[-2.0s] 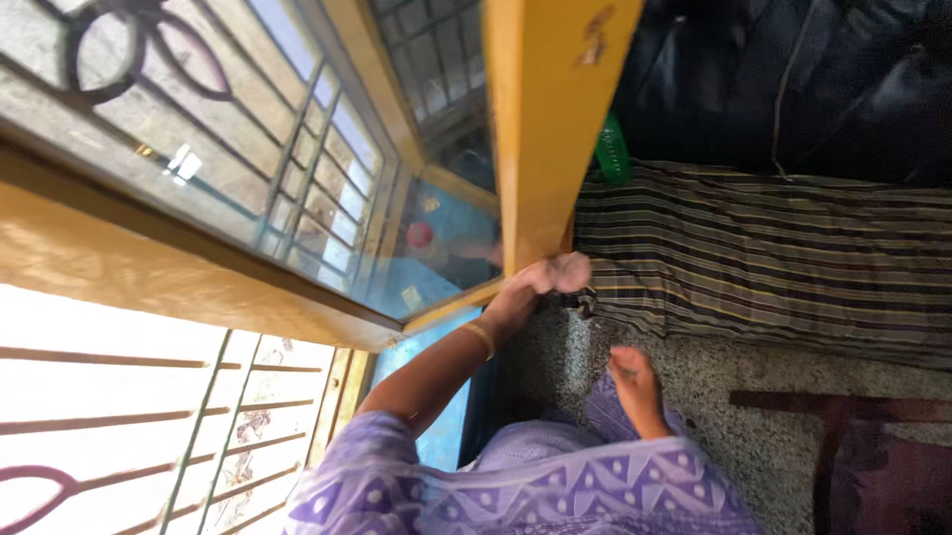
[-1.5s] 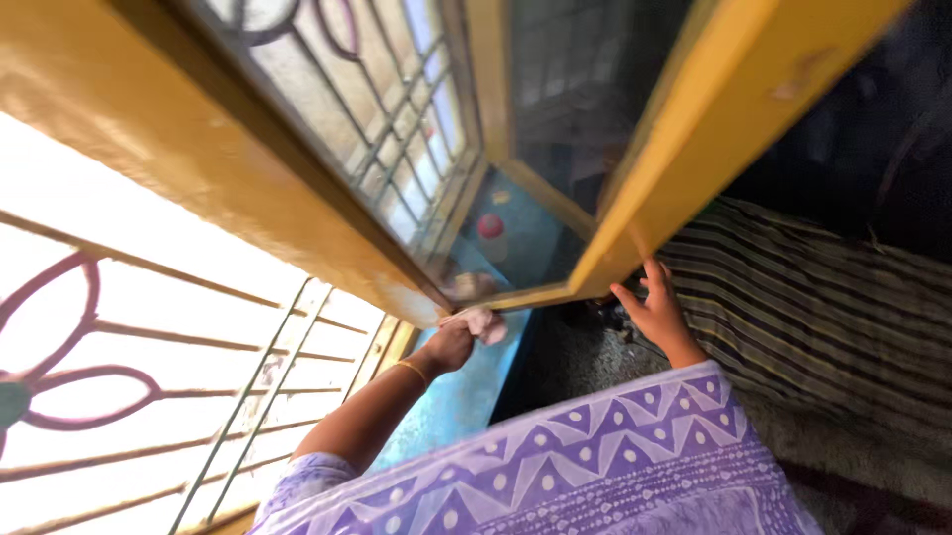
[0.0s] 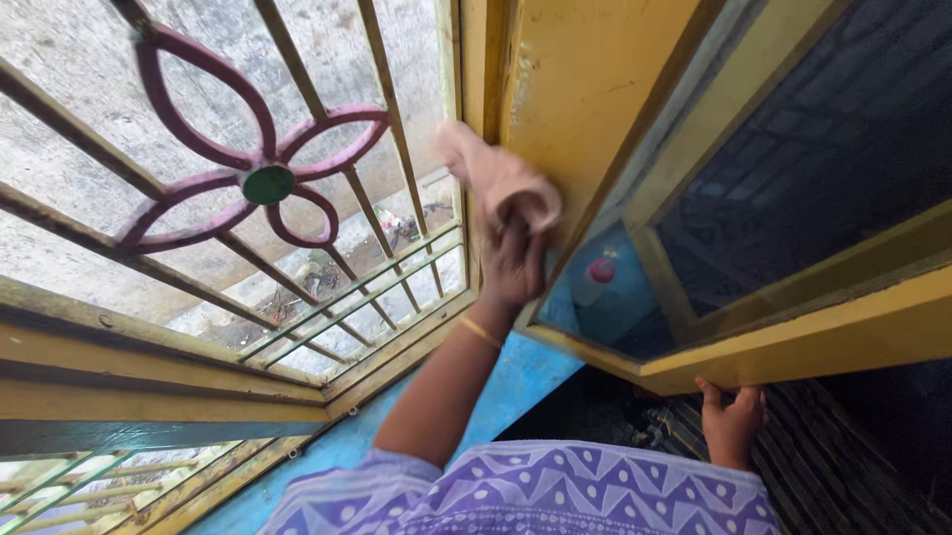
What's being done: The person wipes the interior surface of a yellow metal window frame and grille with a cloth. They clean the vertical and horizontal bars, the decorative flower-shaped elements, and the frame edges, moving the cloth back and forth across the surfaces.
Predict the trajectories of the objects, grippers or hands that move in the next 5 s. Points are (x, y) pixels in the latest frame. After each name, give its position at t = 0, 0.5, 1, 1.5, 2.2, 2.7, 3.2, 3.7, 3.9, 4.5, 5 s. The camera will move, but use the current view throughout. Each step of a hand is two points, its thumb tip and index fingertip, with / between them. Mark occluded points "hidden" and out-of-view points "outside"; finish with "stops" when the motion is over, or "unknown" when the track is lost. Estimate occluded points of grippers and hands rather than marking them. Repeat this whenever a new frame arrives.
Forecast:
pink cloth: (498, 175) (475, 190) (466, 113) (469, 84) (401, 297) (304, 332) (311, 323) (311, 327) (367, 348) (361, 298) (400, 285)
yellow-framed glass window shutter: (744, 193) (724, 191) (724, 194) (708, 214) (508, 306) stops
left hand: (535, 243)/(524, 211) (498, 246)/(489, 199) (518, 204)/(493, 135) (492, 202)/(488, 112) (408, 327)/(397, 305) (310, 352)/(292, 341) (316, 335)/(284, 329) (329, 335)/(299, 328) (363, 347)/(324, 326) (364, 310)/(349, 304) (403, 310)/(362, 276)
right hand: (697, 377)/(731, 369) (701, 390)/(736, 382) (698, 398)/(730, 389) (696, 390)/(723, 390) (586, 438)/(604, 430) (501, 392)/(501, 385) (385, 331)/(364, 272) (390, 337)/(373, 275) (401, 356)/(373, 288) (432, 374)/(414, 313) (442, 363)/(433, 303)

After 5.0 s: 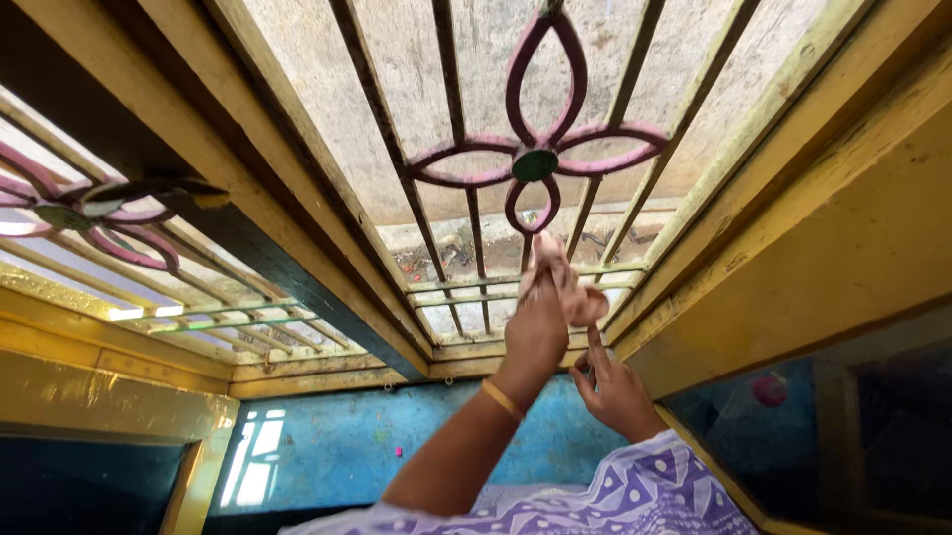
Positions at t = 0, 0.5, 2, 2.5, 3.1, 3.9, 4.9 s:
pink cloth: (567, 287) (560, 295) (449, 314) (448, 314) (486, 306) (507, 291) (517, 308)
left hand: (559, 310)/(537, 263) (546, 319)/(543, 271) (458, 307)/(457, 306) (454, 319)/(444, 310) (479, 318)/(474, 288) (523, 306)/(514, 295) (542, 332)/(533, 286)
right hand: (572, 374)/(592, 316) (570, 370)/(575, 330) (559, 379)/(554, 323) (577, 384)/(574, 332) (569, 389)/(562, 337) (596, 399)/(595, 350) (616, 399)/(616, 350)

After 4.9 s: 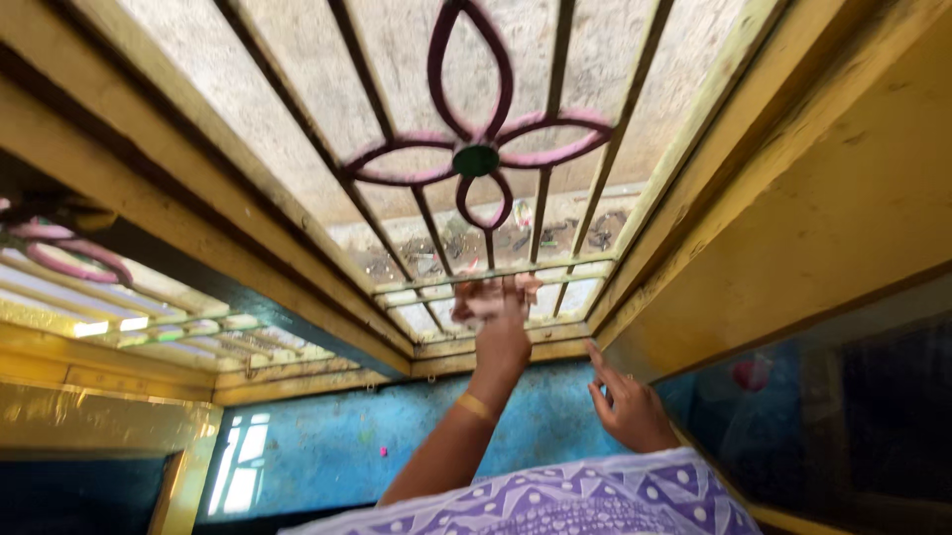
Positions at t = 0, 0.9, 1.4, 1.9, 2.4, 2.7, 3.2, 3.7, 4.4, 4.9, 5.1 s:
pink cloth: (491, 297) (530, 278) (565, 278) (550, 284) (560, 314) (558, 322) (563, 286) (560, 290) (501, 324) (527, 298) (537, 295)
left hand: (517, 321)/(506, 274) (567, 302)/(563, 277) (594, 309)/(595, 263) (564, 282)/(559, 286) (572, 332)/(570, 332) (550, 321)/(538, 314) (552, 295)/(547, 281) (564, 283)/(568, 287) (517, 327)/(514, 316) (534, 299)/(536, 298) (543, 301)/(541, 303)
right hand: (591, 385)/(589, 335) (588, 398)/(580, 361) (590, 401)/(583, 372) (615, 408)/(608, 378) (640, 410)/(635, 380) (630, 404)/(623, 376) (635, 404)/(629, 376) (638, 401)/(634, 376) (618, 408)/(608, 382) stops

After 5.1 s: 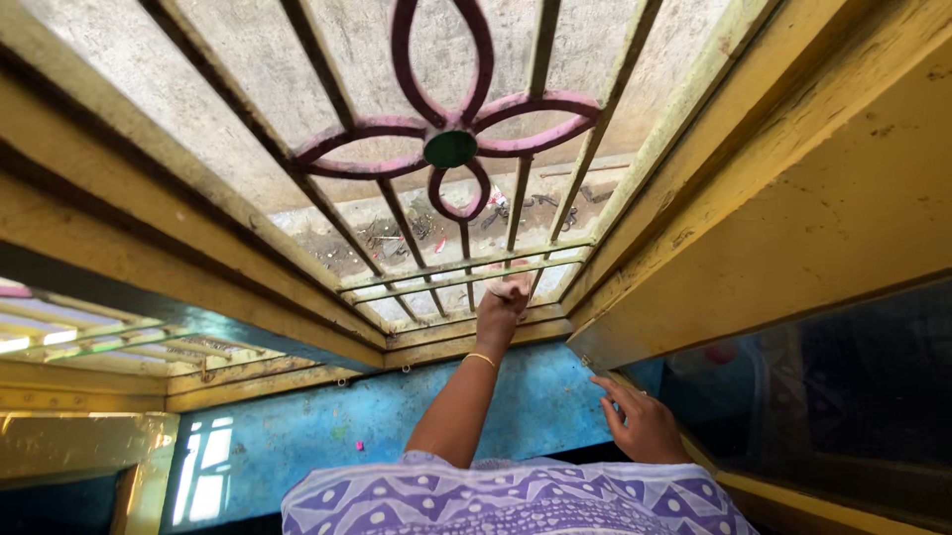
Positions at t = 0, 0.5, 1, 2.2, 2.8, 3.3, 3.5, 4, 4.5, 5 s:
pink cloth: (515, 284) (460, 304) (473, 289) (442, 304) (452, 307) (430, 317) (399, 328) (413, 321) (404, 345) (350, 326)
left hand: (520, 290)/(519, 292) (473, 297)/(463, 285) (484, 293)/(485, 290) (455, 308)/(435, 300) (460, 314)/(456, 309) (445, 320)/(439, 320) (420, 326)/(400, 317) (393, 317)/(411, 317) (401, 354)/(408, 336) (372, 342)/(356, 329)
right hand: (602, 403)/(594, 376) (587, 403)/(578, 378) (580, 396)/(570, 371) (563, 376)/(554, 355) (560, 373)/(552, 353) (563, 377)/(554, 358) (572, 383)/(565, 363) (573, 376)/(564, 355) (572, 383)/(562, 362) (595, 392)/(586, 371)

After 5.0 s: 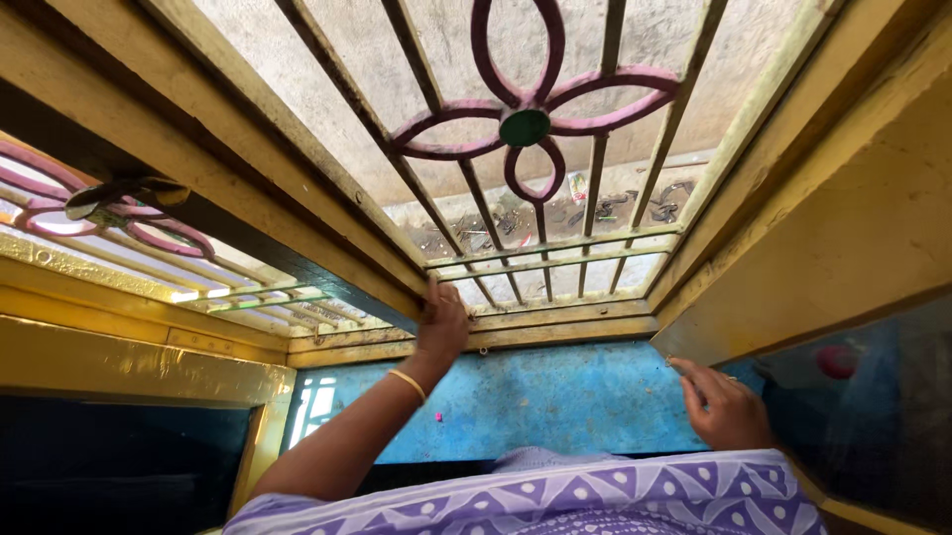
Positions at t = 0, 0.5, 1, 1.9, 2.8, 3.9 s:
pink cloth: (443, 293) (459, 293) (473, 310) (527, 309) (640, 311) (635, 290)
left hand: (461, 310)/(448, 296) (464, 305)/(460, 289) (485, 324)/(484, 309) (545, 314)/(530, 294) (644, 318)/(646, 297) (646, 303)/(647, 294)
right hand: (683, 381)/(675, 358) (709, 392)/(702, 369) (700, 395)/(694, 373) (710, 413)/(704, 390) (696, 426)/(688, 405) (732, 433)/(728, 413)

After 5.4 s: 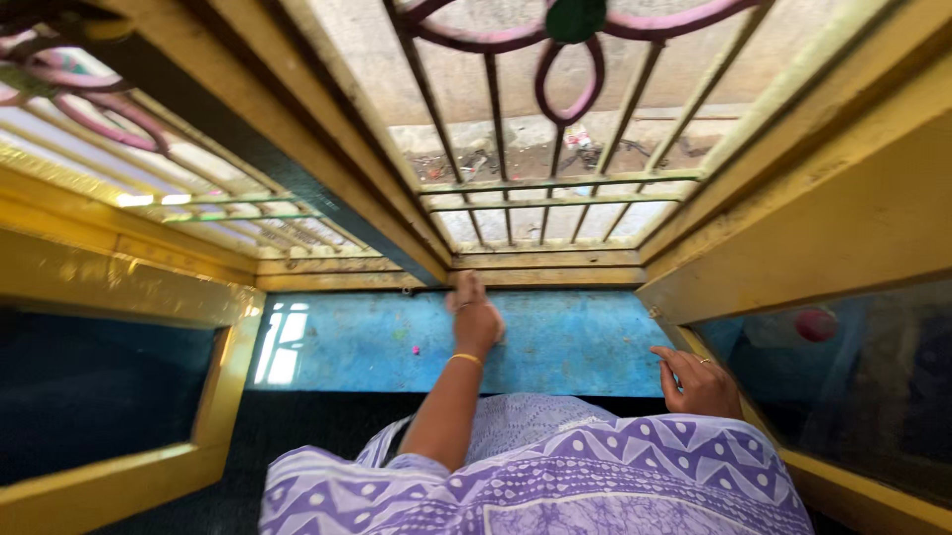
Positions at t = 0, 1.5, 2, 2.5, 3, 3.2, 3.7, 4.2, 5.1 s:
pink cloth: (473, 302) (204, 285) (226, 297) (226, 340) (255, 258) (336, 276) (244, 283) (306, 299) (250, 316)
left hand: (485, 299)/(475, 268) (273, 298)/(274, 283) (297, 306)/(297, 302) (257, 336)/(241, 318) (268, 269)/(249, 244) (330, 290)/(329, 265) (273, 286)/(266, 271) (316, 312)/(315, 304) (295, 292)/(292, 284)
right hand: (662, 367)/(654, 347) (445, 319)/(439, 308) (420, 294)/(413, 282) (399, 287)/(389, 277) (456, 310)/(447, 298) (462, 328)/(455, 315) (462, 339)/(455, 326) (454, 326)/(447, 316) (470, 340)/(464, 330)

